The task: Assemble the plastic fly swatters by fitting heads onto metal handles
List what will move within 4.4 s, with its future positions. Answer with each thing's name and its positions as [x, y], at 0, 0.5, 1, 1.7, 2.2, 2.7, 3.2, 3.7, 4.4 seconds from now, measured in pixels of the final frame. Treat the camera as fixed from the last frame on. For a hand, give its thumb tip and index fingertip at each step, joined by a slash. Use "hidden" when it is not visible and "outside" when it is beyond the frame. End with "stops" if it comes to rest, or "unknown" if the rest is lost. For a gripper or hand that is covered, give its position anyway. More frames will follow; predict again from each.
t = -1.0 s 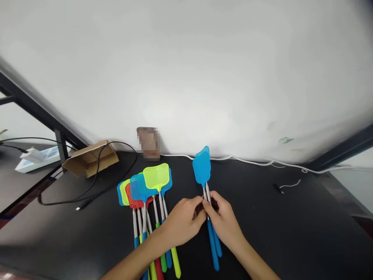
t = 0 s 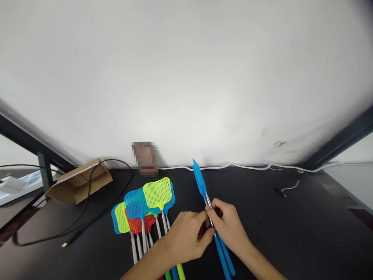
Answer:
blue fly swatter: [210, 218] [206, 221] [192, 242] stops
blue mesh swatter head: [199, 178] [196, 181] [188, 184] [167, 176] [101, 173] [165, 167] [193, 170] [209, 179] [275, 175]
metal swatter rod: [212, 215] [209, 215] [205, 219] [198, 218] [156, 190] [193, 224] [191, 236] [186, 239] [191, 264]
blue handle grip: [227, 257] [227, 265] outside [212, 244] [219, 217] [216, 208] [218, 219] [218, 217] [219, 225]
left hand: [209, 230]/[208, 232] [205, 222]/[201, 228] [201, 204]/[206, 213] [198, 212]/[202, 221] [146, 180]/[153, 185] [185, 197]/[191, 209] [194, 203]/[203, 213] [197, 206]/[203, 217] [207, 222]/[211, 240]
right hand: [206, 206]/[214, 220] [205, 212]/[216, 225] [203, 227]/[207, 237] [206, 239]/[215, 258] [216, 220]/[219, 233] [214, 208]/[210, 218] [215, 214]/[218, 214] [213, 216]/[213, 211] [253, 182]/[252, 189]

